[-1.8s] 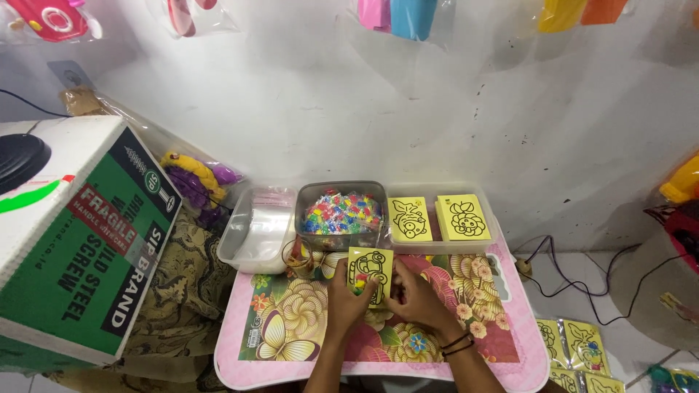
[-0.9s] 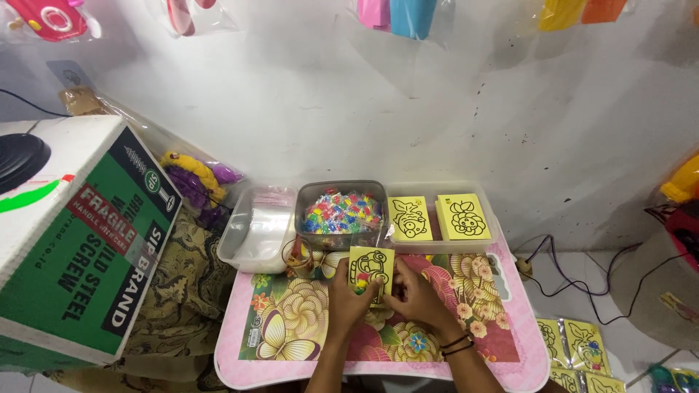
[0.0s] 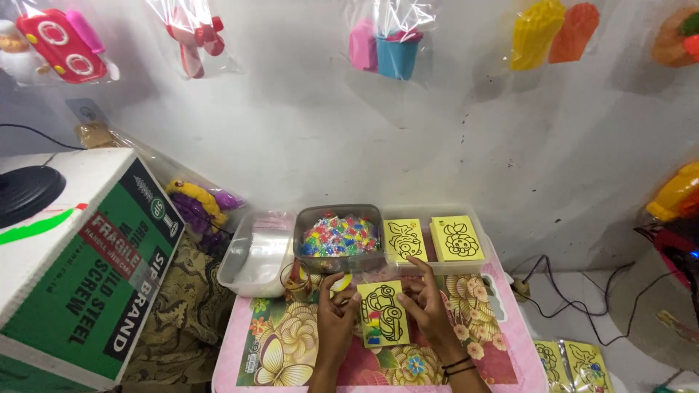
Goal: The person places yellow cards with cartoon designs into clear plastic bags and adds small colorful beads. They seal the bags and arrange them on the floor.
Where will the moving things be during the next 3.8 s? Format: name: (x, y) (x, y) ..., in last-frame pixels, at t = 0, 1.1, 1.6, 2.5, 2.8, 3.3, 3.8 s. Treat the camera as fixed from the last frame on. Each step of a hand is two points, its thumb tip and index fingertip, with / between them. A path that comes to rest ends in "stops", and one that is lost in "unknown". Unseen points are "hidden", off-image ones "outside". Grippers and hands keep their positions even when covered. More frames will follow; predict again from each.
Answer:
clear bag with yellow cartoon card and beads: (382, 312) (381, 318) (387, 324) (507, 344) outside outside outside
left hand: (359, 299)/(343, 274) (363, 300)/(359, 282) (363, 301)/(365, 299) (363, 303)/(364, 297) (363, 304)/(364, 300) (347, 303)/(346, 297) (336, 308)/(340, 304)
right hand: (398, 301)/(409, 257) (397, 302)/(392, 282) (400, 300)/(399, 294) (533, 330)/(529, 314) outside outside outside

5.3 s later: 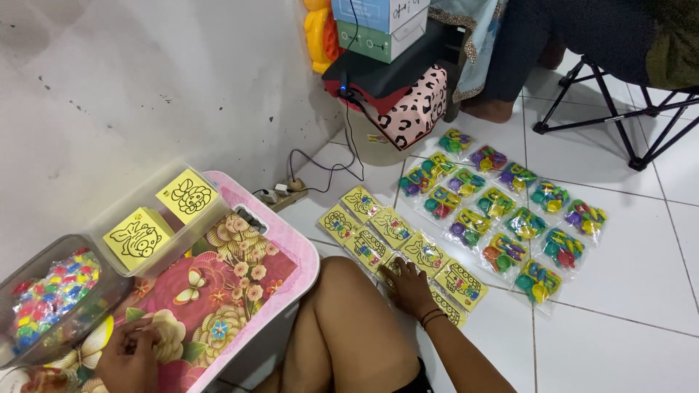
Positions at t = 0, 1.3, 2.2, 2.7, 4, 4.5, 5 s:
clear bag with yellow cartoon card and beads: (394, 274) (392, 273) (392, 275) (394, 272) (361, 256) hidden hidden
left hand: (147, 334)/(151, 328) (142, 329)/(144, 321) (138, 331)/(141, 323) (141, 329)/(144, 321) (143, 352)/(144, 339) (136, 351)/(140, 338) (133, 342)/(134, 332)
right hand: (389, 288)/(381, 266) (396, 287)/(390, 269) (400, 290)/(392, 271) (397, 286)/(393, 272) (374, 245)/(372, 220) (167, 319)/(174, 314) (159, 303)/(179, 299)

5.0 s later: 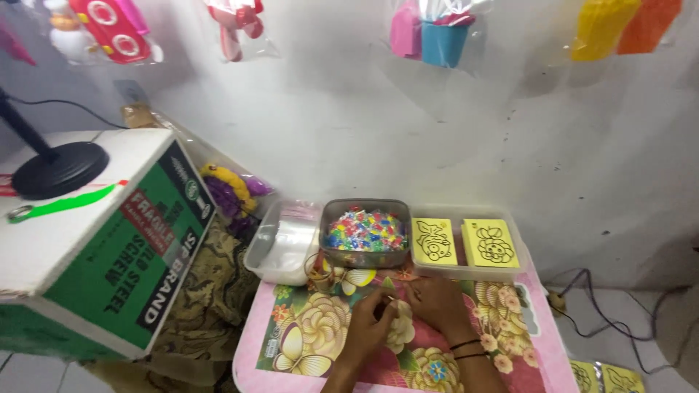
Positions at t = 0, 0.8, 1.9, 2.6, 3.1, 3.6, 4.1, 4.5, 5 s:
empty clear plastic bag: hidden hidden (297, 232) (312, 206) (405, 275) (416, 299) (407, 295) stops
left hand: (395, 307)/(398, 300) (279, 246)/(284, 238) (297, 260)/(299, 256) (297, 218)/(304, 211) (381, 286)/(378, 289) (393, 304)/(406, 301) (382, 301)/(373, 264) (391, 287)/(395, 285) (382, 287)/(384, 291)
right hand: (411, 290)/(421, 300) (413, 287)/(427, 298) (410, 286)/(427, 301) (413, 286)/(431, 300) (457, 272)/(439, 285) (432, 291)/(429, 289) (438, 284)/(434, 282) stops

